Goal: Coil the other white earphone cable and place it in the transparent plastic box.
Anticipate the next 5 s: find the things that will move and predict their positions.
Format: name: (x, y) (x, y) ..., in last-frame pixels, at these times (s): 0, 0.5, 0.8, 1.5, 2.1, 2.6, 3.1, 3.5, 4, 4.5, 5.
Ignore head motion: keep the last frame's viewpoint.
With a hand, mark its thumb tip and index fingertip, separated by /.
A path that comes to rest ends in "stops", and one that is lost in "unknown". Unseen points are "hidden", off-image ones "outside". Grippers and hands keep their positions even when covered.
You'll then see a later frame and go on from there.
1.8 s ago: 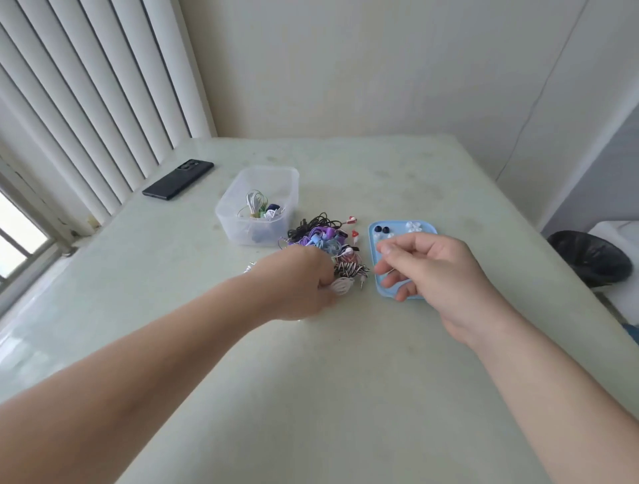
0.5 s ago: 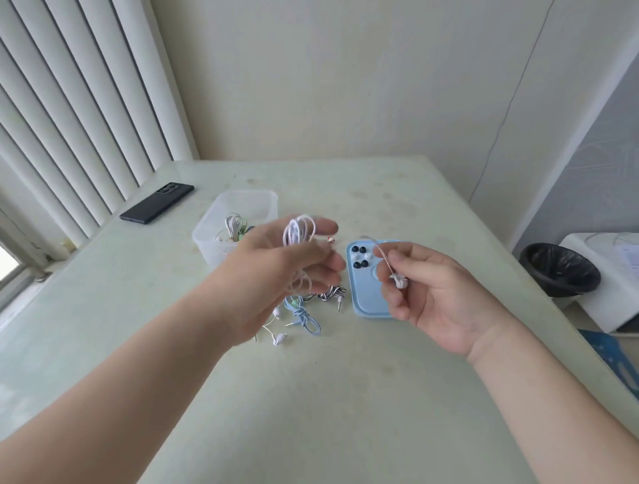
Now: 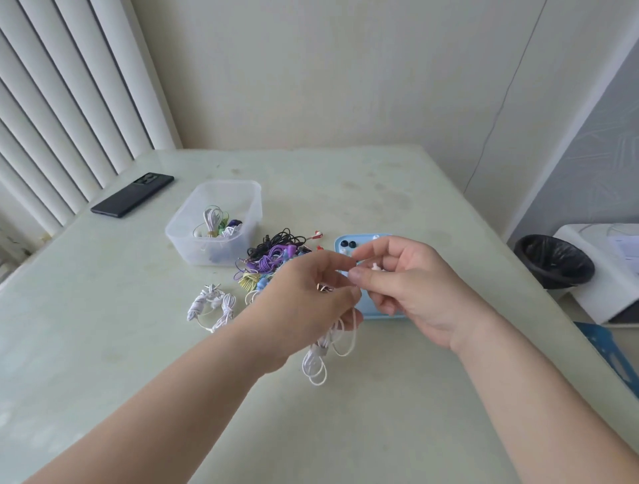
white earphones with coiled cable: (319, 354) (324, 355) (320, 360) (314, 343) (312, 355) (352, 284) (353, 283) (348, 274) (348, 272) (349, 274) (346, 278)
small white ear tip: hidden hidden hidden hidden hidden hidden (395, 281) (360, 269) (358, 267) (357, 268) (351, 270)
left hand: (352, 289)/(359, 273) (361, 279)/(366, 264) (356, 285)/(353, 276) (330, 267)/(330, 251) (345, 273)/(346, 268) (348, 283)/(352, 281) (349, 283)/(352, 276) (343, 276)/(346, 267) (344, 274)/(347, 267) (345, 276)/(349, 270) (341, 278)/(345, 275)
right hand: (352, 275)/(355, 259) (368, 266)/(360, 255) (357, 270)/(354, 268) (364, 274)/(350, 265) (352, 284)/(346, 285) (405, 270)/(403, 279) (396, 280)/(397, 286) (367, 273)/(362, 270) (366, 273)/(357, 273) (362, 273)/(352, 273) (356, 277)/(349, 280)

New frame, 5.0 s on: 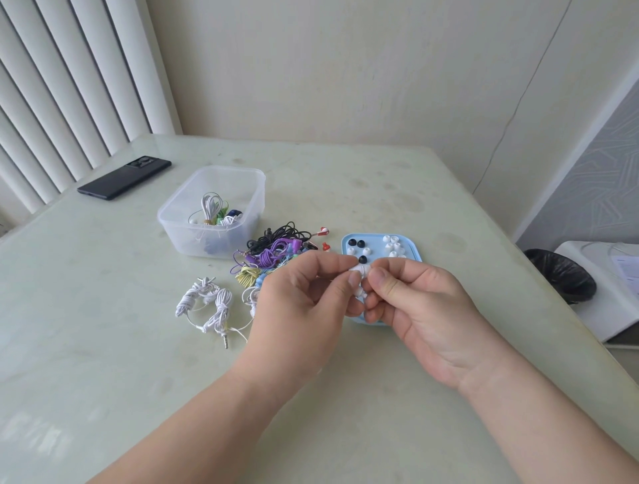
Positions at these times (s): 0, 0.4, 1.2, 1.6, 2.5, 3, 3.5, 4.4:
white earphones with coiled cable: (359, 277) (359, 270) (316, 355) (317, 354) (319, 352) (317, 351) (316, 343) (347, 288)
small white ear tip: hidden hidden hidden (378, 267) (368, 267) (362, 264) hidden hidden
left hand: (353, 277)/(359, 274) (352, 275)/(355, 267) (349, 281)/(346, 262) (356, 278)/(345, 255) (352, 276)/(344, 258) (347, 271)/(340, 255) (335, 262)/(343, 239) (355, 279)/(355, 264)
right hand: (371, 278)/(362, 280) (381, 265)/(376, 271) (381, 276)/(378, 282) (387, 276)/(377, 262) (377, 276)/(372, 269) (372, 270)/(366, 267) (332, 327)/(334, 298) (367, 276)/(360, 277)

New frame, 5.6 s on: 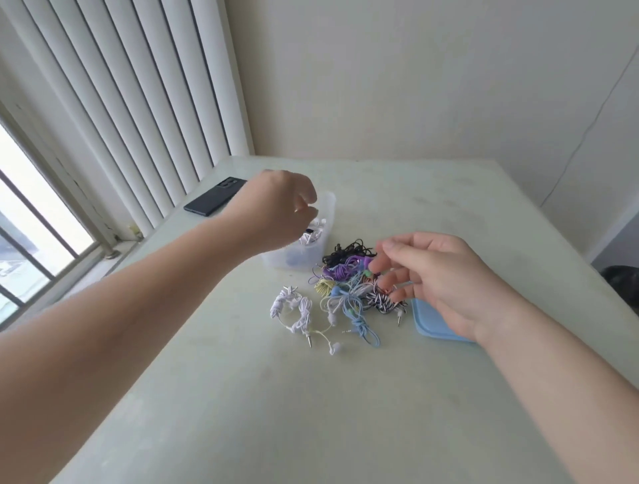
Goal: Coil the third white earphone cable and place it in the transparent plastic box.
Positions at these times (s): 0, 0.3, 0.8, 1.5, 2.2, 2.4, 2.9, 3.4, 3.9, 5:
white earphones with coiled cable: (283, 301) (287, 309) (366, 213) (430, 296) (421, 297) (425, 295) (417, 297) (410, 320) (415, 347) (417, 334)
small white ear tip: hidden hidden hidden hidden hidden hidden hidden hidden (471, 314) (440, 289)
left hand: (309, 210)/(312, 206) (289, 313)/(286, 289) (367, 240)/(360, 235) (422, 290)/(413, 286) (416, 300)/(425, 294) (409, 294)/(419, 295) (412, 289)/(414, 276) (413, 292)/(417, 293) (423, 306)/(427, 306) (425, 296)/(430, 296)
right hand: (386, 248)/(376, 254) (366, 281)/(357, 288) (412, 280)/(401, 258) (441, 303)/(421, 286) (439, 302)/(426, 286) (435, 307)/(422, 285) (435, 303)/(425, 298) (443, 281)/(439, 297) (475, 312)/(480, 317) (449, 296)/(436, 296)

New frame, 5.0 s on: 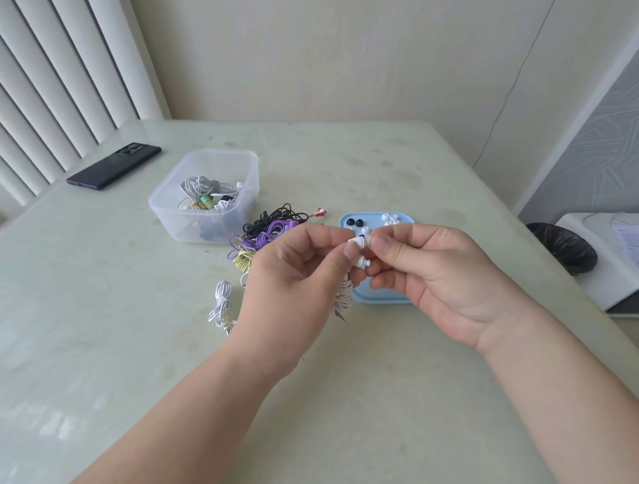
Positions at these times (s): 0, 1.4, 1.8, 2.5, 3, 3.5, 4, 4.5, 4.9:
white earphones with coiled cable: (343, 292) (340, 281) (339, 282) (344, 294) (346, 293) (345, 299) (340, 292) (339, 281) (334, 279)
small white ear tip: (367, 239) (357, 235) (354, 237) hidden hidden hidden hidden hidden hidden
small white ear tip: hidden hidden hidden hidden (403, 258) (373, 246) (369, 244) (363, 244) (351, 238)
left hand: (351, 249)/(356, 248) (343, 244)/(344, 247) (341, 244)/(343, 246) (337, 245)/(338, 240) (348, 262)/(341, 243) (350, 260)/(342, 241) (351, 257)/(343, 237) (348, 253)/(338, 236) (341, 246)/(329, 231)
right hand: (377, 245)/(365, 248) (364, 247)/(357, 241) (364, 246)/(359, 242) (398, 261)/(402, 265) (408, 258)/(410, 263) (373, 256)/(372, 245) (374, 254)/(370, 245) (371, 261)/(364, 250) (359, 255)/(350, 245)

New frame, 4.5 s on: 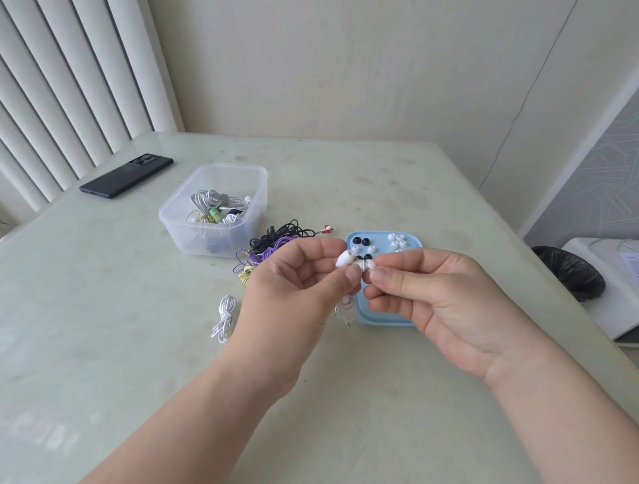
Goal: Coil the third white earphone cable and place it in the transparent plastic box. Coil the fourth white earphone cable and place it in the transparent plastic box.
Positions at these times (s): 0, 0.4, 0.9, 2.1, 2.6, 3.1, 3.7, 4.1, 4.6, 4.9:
white earphones with coiled cable: (345, 301) (341, 299) (345, 304) (363, 283) (363, 249) (230, 211) (235, 209) stops
white earphones with coiled cable: (225, 318) (225, 318) (225, 318) (225, 318) (225, 318) (225, 318) (225, 318) (221, 304) (367, 303) (368, 301)
small white ear tip: (370, 264) (358, 258) (368, 260) hidden hidden hidden hidden hidden hidden hidden
left hand: (355, 273)/(345, 256) (348, 266)/(336, 250) (353, 269)/(345, 253) (352, 279)/(348, 262) (368, 283)/(371, 263) (225, 180)/(225, 176) (210, 322)/(245, 318) (232, 312)/(231, 320) (339, 281)/(389, 256) (401, 270)/(402, 254)
right hand: (378, 282)/(371, 271) (366, 276)/(357, 265) (379, 261)/(369, 259) (375, 269)/(368, 269) (395, 231)/(367, 232) (293, 195)/(289, 192) (289, 240)/(285, 247) (323, 276)/(315, 277) (389, 259)/(376, 245) (402, 256)/(394, 244)

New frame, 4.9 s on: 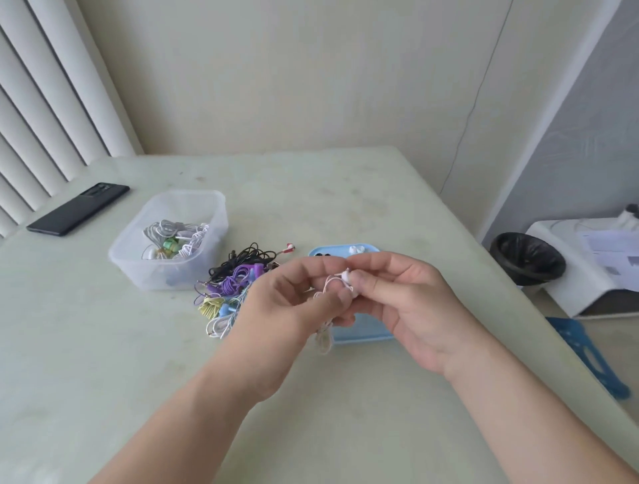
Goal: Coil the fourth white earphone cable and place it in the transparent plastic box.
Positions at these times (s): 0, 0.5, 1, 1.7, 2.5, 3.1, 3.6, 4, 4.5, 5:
white earphones with coiled cable: (326, 324) (342, 299) (331, 299) (312, 352) (322, 344) (335, 299) (332, 298) (319, 343) (317, 332) (324, 333)
left hand: (351, 294)/(352, 277) (328, 290)/(330, 298) (322, 283)/(322, 291) (314, 283)/(315, 292) (324, 284)/(327, 294) (326, 287)/(325, 296) (322, 285)/(323, 292) (312, 277)/(316, 277) (311, 274)/(324, 289) (323, 291)/(329, 276)
right hand: (352, 279)/(346, 265) (348, 286)/(339, 291) (336, 304)/(330, 300) (379, 284)/(376, 289) (348, 294)/(344, 289) (346, 292)/(342, 287) (346, 288)/(336, 283) (370, 286)/(366, 289) (368, 291)/(363, 291) (346, 296)/(341, 282)

